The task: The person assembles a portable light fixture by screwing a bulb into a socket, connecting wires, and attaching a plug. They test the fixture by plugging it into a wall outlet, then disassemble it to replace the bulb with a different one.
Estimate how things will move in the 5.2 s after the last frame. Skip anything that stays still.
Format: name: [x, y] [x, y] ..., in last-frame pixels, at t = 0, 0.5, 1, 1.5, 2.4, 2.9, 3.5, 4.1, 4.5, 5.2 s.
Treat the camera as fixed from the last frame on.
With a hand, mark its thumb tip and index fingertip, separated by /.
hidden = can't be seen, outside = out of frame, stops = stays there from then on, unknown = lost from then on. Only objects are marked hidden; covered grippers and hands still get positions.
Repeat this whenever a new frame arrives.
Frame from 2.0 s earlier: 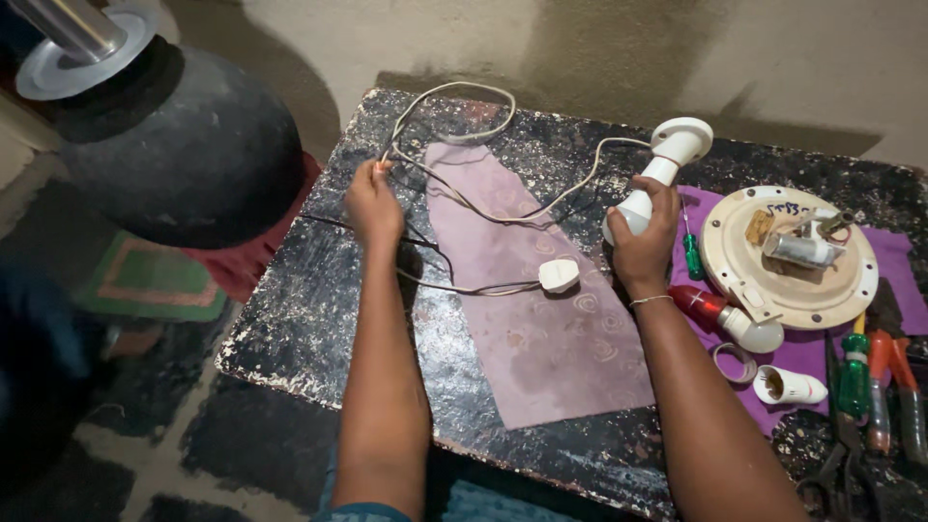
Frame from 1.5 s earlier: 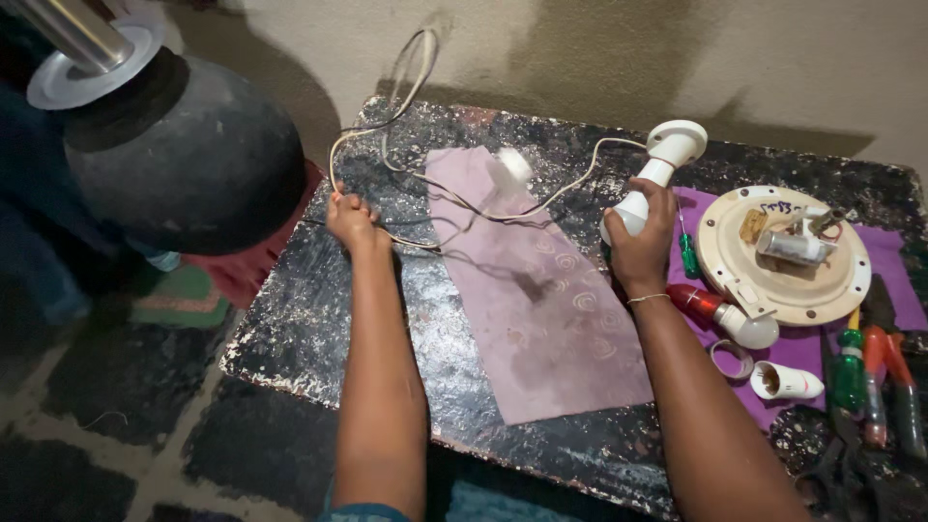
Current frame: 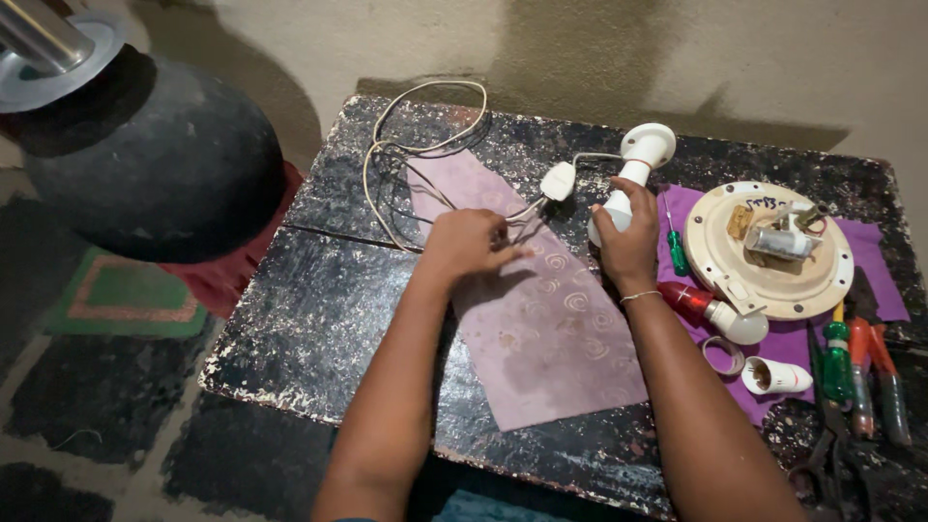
white bulb in white socket: [631, 181] [624, 182] [623, 182] [628, 182] [637, 177] [656, 178] [662, 178] [654, 175] [645, 186] [617, 197]
white and black cord with plug: [428, 188] [416, 180] [367, 169] [349, 172] [369, 160] [424, 196] [280, 170] [440, 225] [440, 229] [422, 227]
left hand: [519, 253]/[497, 240] [498, 205]/[487, 202] [356, 168]/[342, 181] [350, 193]/[298, 194] [405, 129]/[416, 180] outside [208, 111]/[232, 108] [578, 215]/[584, 204] [560, 232]/[568, 205] [537, 214]/[546, 184]
right hand: [596, 209]/[613, 183] [596, 211]/[612, 186] [597, 212]/[613, 185] [599, 211]/[616, 184] [599, 202]/[621, 175] [606, 201]/[630, 175] [607, 214]/[628, 185] [610, 214]/[629, 194] [623, 212]/[632, 197] [545, 260]/[559, 217]

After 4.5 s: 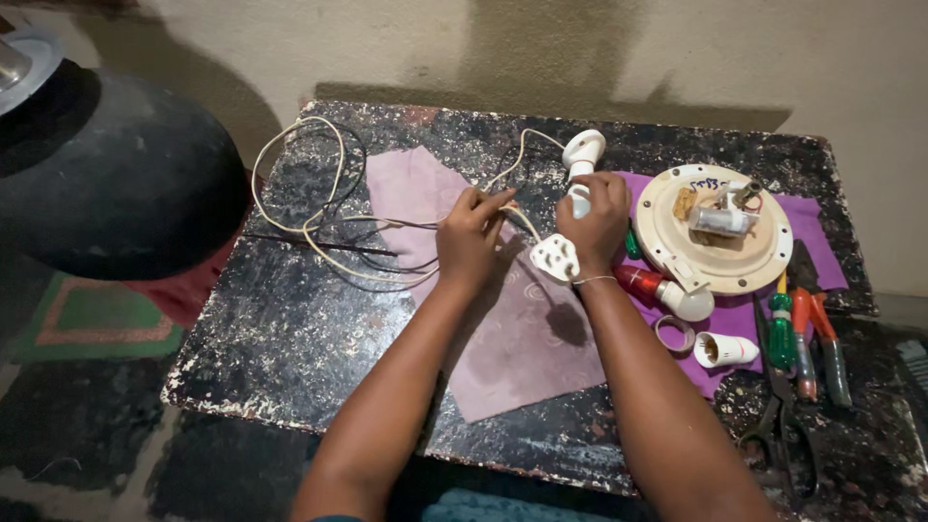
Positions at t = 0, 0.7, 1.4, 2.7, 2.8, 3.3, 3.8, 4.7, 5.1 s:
white bulb in white socket: [580, 171] [528, 194] stops
white and black cord with plug: [392, 225] [374, 224] [368, 218] [368, 228] [369, 230] [398, 221] [441, 171] [465, 223] [465, 197]
left hand: [509, 221]/[514, 194] [486, 205]/[491, 175] [445, 190]/[442, 178] [315, 153]/[302, 126] [312, 150]/[308, 127] [365, 157]/[369, 159] [499, 203]/[515, 170] [469, 210]/[470, 141] [497, 210]/[502, 161]
right hand: [571, 198]/[577, 183] [496, 249]/[504, 207] [562, 207]/[550, 195] [549, 204]/[543, 206] [547, 204]/[542, 205] [561, 204]/[554, 197] [499, 254]/[508, 215] [497, 241]/[499, 228] [480, 252]/[501, 245]

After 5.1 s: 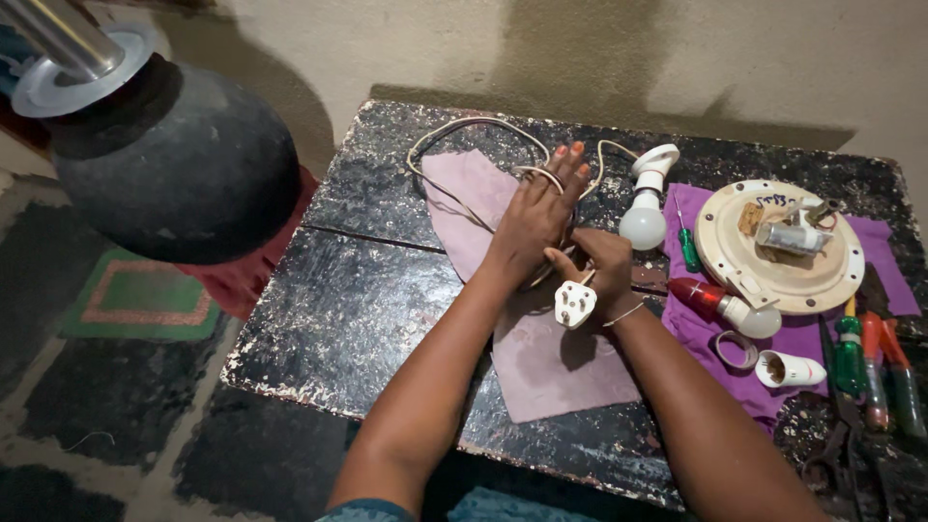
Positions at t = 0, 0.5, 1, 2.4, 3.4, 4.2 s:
white and black cord with plug: [536, 196] [530, 217] [511, 234] [453, 257] [451, 272] [455, 269]
left hand: [567, 210]/[581, 160] [493, 182]/[494, 150] [514, 203]/[522, 206] [417, 147]/[424, 148] [363, 155]/[399, 161] [388, 170]/[418, 194]
right hand: [546, 250]/[568, 246] [554, 252]/[568, 255] [528, 291]/[540, 283] [516, 301]/[530, 290] [595, 214]/[601, 222] [593, 306]/[543, 263]

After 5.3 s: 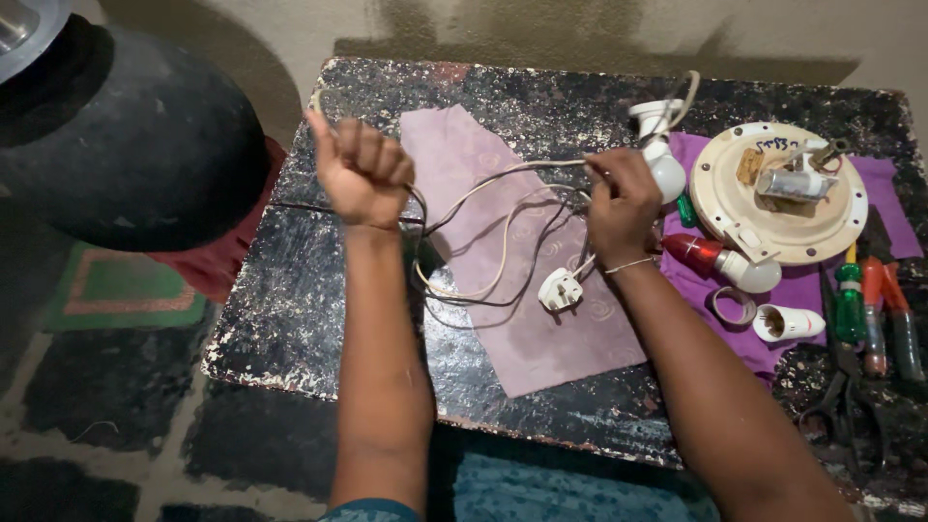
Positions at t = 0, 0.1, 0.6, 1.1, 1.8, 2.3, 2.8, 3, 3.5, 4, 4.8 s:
white bulb in white socket: [657, 149] [657, 149] [657, 149] [657, 149] [657, 149] [657, 149] [657, 149] [657, 149] [762, 126] [688, 121] [739, 112]
white and black cord with plug: [442, 225] [443, 218] [454, 189] [461, 184] [459, 173] [451, 159] [442, 142] [455, 134] [479, 156] [441, 110] [437, 129]
left hand: [300, 118]/[344, 165] [279, 120]/[322, 162] [295, 154]/[313, 143] [338, 162]/[301, 90] [420, 167]/[430, 148] [442, 167]/[437, 157] [383, 126]/[362, 140] [399, 127]/[386, 143] [464, 148]/[437, 142] [404, 122]/[421, 139] [404, 126]/[398, 142]
right hand: [595, 170]/[590, 158] [610, 162]/[609, 153] [641, 154]/[639, 146] [643, 159]/[644, 151] [637, 160]/[639, 154] [632, 163]/[633, 159] [633, 155]/[640, 152] [627, 155]/[634, 150] [635, 164]/[655, 136] [613, 162]/[639, 135] [643, 151]/[686, 118]

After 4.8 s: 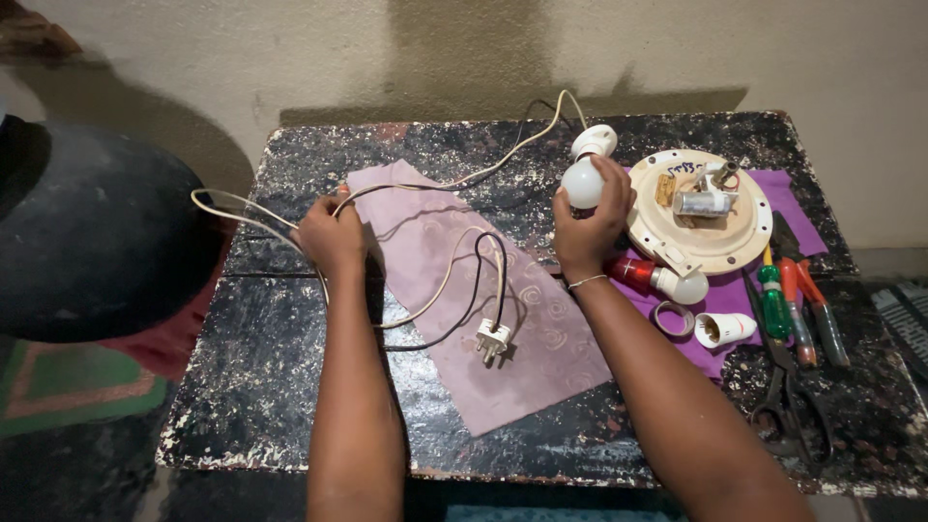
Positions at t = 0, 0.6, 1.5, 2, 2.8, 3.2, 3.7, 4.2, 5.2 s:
white bulb in white socket: [587, 167] [581, 175] [577, 167] [564, 177] [530, 186] [524, 189] [545, 179] [533, 181] [548, 177]
white and black cord with plug: [377, 188] [392, 210] [439, 234] [443, 236] [441, 237] [444, 248] [445, 251] stops
left hand: [344, 189]/[342, 203] [363, 216]/[348, 183] [455, 223]/[446, 203] [451, 225]/[440, 228] [446, 215]/[454, 194] [458, 235]/[461, 222] [460, 238]/[465, 225] [461, 244]/[466, 229] [465, 249]/[468, 235]
right hand: [564, 191]/[593, 160] [559, 206]/[574, 173] [569, 197]/[613, 156] [562, 195]/[611, 158] [520, 212]/[551, 172] [505, 217]/[533, 172] [530, 196]/[568, 156] [520, 203]/[552, 158] [540, 196]/[552, 175]

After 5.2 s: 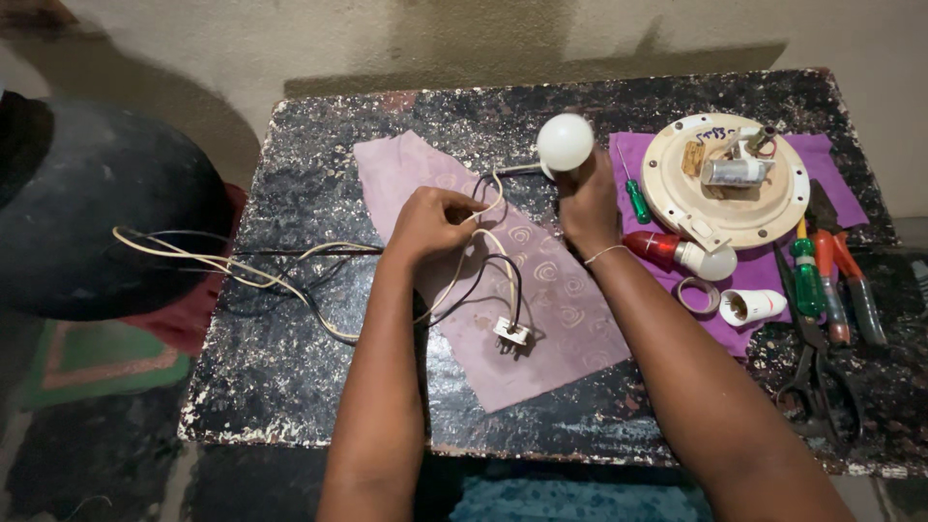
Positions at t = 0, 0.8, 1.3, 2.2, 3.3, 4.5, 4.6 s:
white bulb in white socket: [564, 146] [543, 145] [535, 133] [539, 130] [556, 127] stops
white and black cord with plug: [461, 232] [449, 237] [447, 236] [458, 241] [401, 257] [389, 248] [389, 249]
left hand: [477, 225]/[480, 210] [478, 221]/[479, 209] [480, 216]/[475, 211] [488, 221]/[485, 215] [558, 289]/[542, 285] [454, 185]/[466, 173] [467, 193]/[480, 186]
right hand: [556, 167]/[569, 143] [572, 178]/[565, 141] [558, 155]/[554, 122] [540, 143]/[557, 116] [546, 144]/[577, 112] stops

